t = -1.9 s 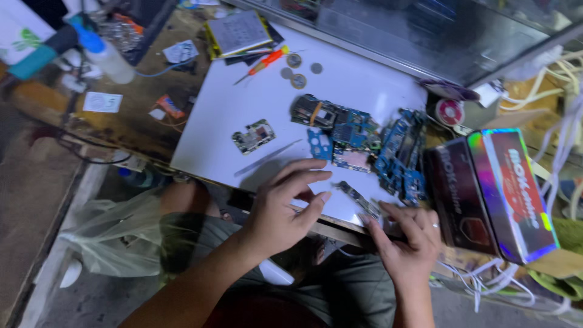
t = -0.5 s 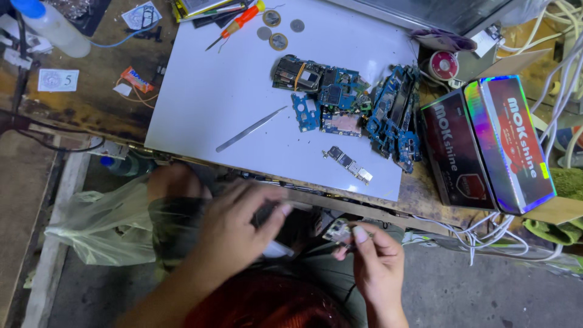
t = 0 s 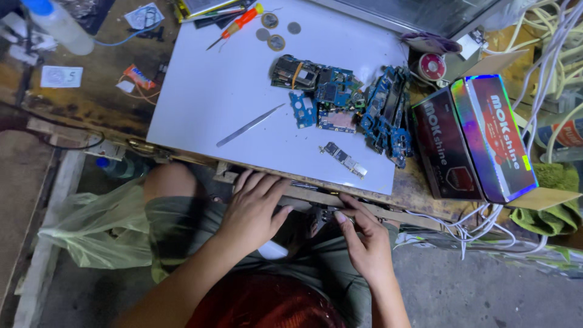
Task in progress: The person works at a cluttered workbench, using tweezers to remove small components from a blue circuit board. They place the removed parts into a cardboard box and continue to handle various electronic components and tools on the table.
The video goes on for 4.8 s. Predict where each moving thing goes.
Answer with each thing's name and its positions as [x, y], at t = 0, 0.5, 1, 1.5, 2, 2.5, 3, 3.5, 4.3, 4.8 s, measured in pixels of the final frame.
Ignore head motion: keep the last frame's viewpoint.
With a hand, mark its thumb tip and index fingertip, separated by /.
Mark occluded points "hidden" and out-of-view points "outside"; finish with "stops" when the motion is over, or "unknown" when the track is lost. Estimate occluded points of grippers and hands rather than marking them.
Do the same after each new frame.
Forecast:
small silver-shielded circuit board: [322, 220] [331, 235] [319, 233] [317, 227] [334, 226] [326, 216] [325, 214] stops
wooden tool drawer: [328, 196] [325, 214] stops
left hand: [289, 207]/[287, 179] [280, 249]/[273, 231] [310, 240]/[309, 228] [303, 236]/[304, 221] [268, 222]/[272, 215] [308, 223]/[311, 217] [306, 221]/[309, 215] [304, 215]/[307, 198] [309, 213]/[301, 208] [314, 213]/[306, 196]
right hand: [341, 218]/[338, 215] [345, 239]/[333, 230] [320, 244]/[308, 234] [321, 237]/[308, 232] [340, 239]/[337, 225] [331, 231]/[324, 222] [331, 228]/[326, 218] [322, 229]/[322, 209] [314, 233]/[319, 213] [317, 232]/[326, 209]

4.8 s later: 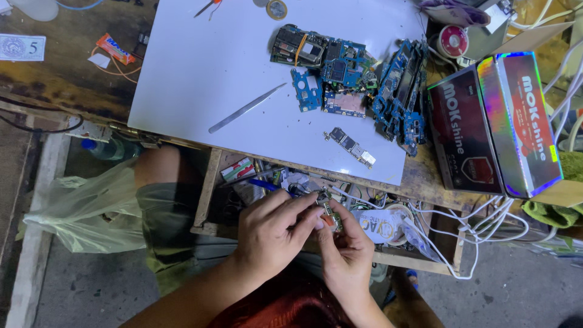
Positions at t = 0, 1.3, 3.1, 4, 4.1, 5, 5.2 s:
small silver-shielded circuit board: [328, 215] [328, 210] [429, 237] [409, 187] [410, 188] [492, 166] [548, 146]
MOKshine cardboard box: [496, 126] [496, 126] [496, 126] [529, 127] [500, 132] [540, 137] [538, 133]
left hand: [320, 211]/[312, 193] [260, 208]/[269, 192] unknown
right hand: [320, 227]/[330, 202] [361, 213]/[335, 199] [438, 236]/[449, 232] [515, 175]/outside [513, 170]/outside outside outside

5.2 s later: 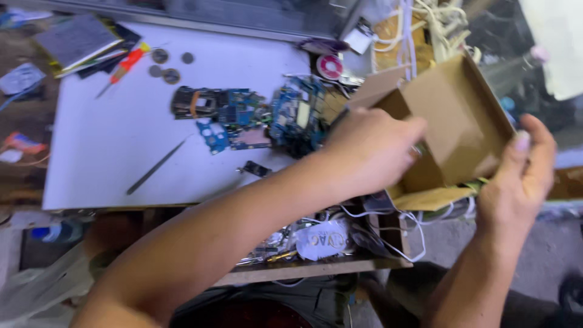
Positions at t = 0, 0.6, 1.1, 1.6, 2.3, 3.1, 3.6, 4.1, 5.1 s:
MOKshine cardboard box: [424, 137] [399, 152] [399, 152] [398, 150] [412, 150] [393, 161] stops
blue L-shaped circuit board: hidden hidden [335, 132] [297, 126] [245, 222] [269, 264] [267, 246] [274, 247] [263, 243]
left hand: [410, 160]/[407, 138] [327, 167]/[316, 140] [316, 137]/[325, 130] [280, 133]/[284, 122] [206, 234]/[208, 222] [238, 294]/[229, 277] [240, 262]/[233, 233] [251, 267]/[252, 250] [255, 265]/[248, 238]
right hand: [527, 134]/[525, 119] [438, 256]/[476, 240] [326, 264]/[331, 248] [395, 172]/[441, 101] [467, 150]/[474, 128] [287, 296]/[296, 263] [285, 257]/[282, 240] [290, 264]/[290, 238] [276, 269]/[280, 243]

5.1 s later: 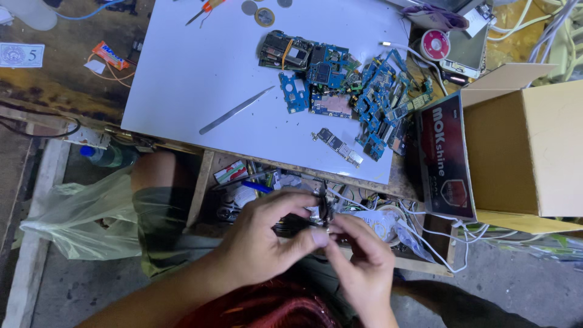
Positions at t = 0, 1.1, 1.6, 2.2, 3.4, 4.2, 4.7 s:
left hand: [319, 233]/[313, 204] [307, 218]/[302, 214] [303, 214]/[296, 205] [303, 219]/[291, 208] [305, 243]/[309, 231] [301, 223]/[297, 207] [231, 117]/[216, 98]
right hand: [325, 241]/[335, 216] [324, 230]/[326, 213] [320, 228]/[322, 219] [322, 227]/[326, 213] [341, 227]/[328, 217] [329, 227]/[327, 212] [341, 234]/[343, 216]

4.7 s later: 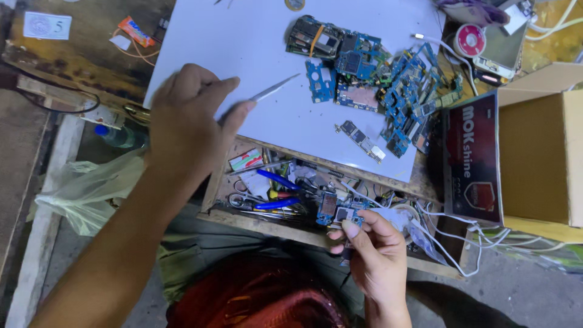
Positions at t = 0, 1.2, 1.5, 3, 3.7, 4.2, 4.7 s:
blue L-shaped circuit board: [339, 215] [322, 249] [323, 247] [319, 249] [313, 265] [314, 267] [305, 282]
metal tweezers: [261, 96] [268, 219] [271, 240] [277, 227] [276, 213] [273, 231] [287, 241]
left hand: [248, 105]/[233, 85] [300, 235]/[297, 227] [303, 245]/[299, 231] [301, 241]/[297, 233] [294, 236]/[291, 236] [289, 246]/[288, 242] [294, 271]/[297, 267]
right hand: [353, 230]/[355, 212] [334, 263]/[331, 248] [332, 264]/[331, 247] [329, 270]/[325, 255] [329, 273]/[321, 258] [328, 271]/[319, 256] [323, 289]/[314, 266]

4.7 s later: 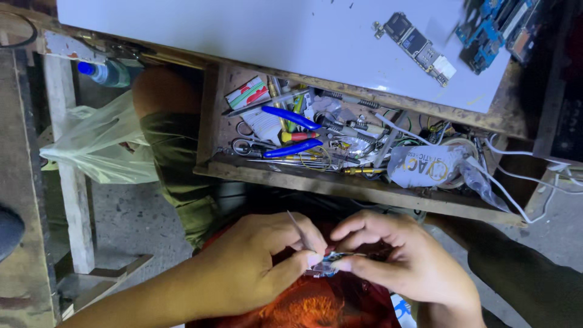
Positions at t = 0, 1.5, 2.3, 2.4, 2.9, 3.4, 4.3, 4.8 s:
blue L-shaped circuit board: [328, 263] [363, 230] [373, 229] [371, 230] [368, 230] [362, 224] [360, 223] [354, 214]
metal tweezers: [302, 233] [299, 221] [323, 304] [322, 305] [298, 205] [307, 190] [309, 194] [309, 188]
left hand: [313, 259]/[317, 254] [319, 241]/[313, 235] [331, 270]/[337, 251] [331, 271]/[336, 253] [331, 234]/[320, 228] [327, 217]/[319, 208] [331, 225]/[325, 217] [323, 212]/[320, 207]
right hand: [350, 264]/[338, 234] [346, 245]/[342, 229] [349, 243]/[352, 227] [349, 244]/[353, 227] [350, 244]/[351, 226] [349, 242]/[346, 224] [348, 248]/[344, 228] [345, 241]/[342, 226]

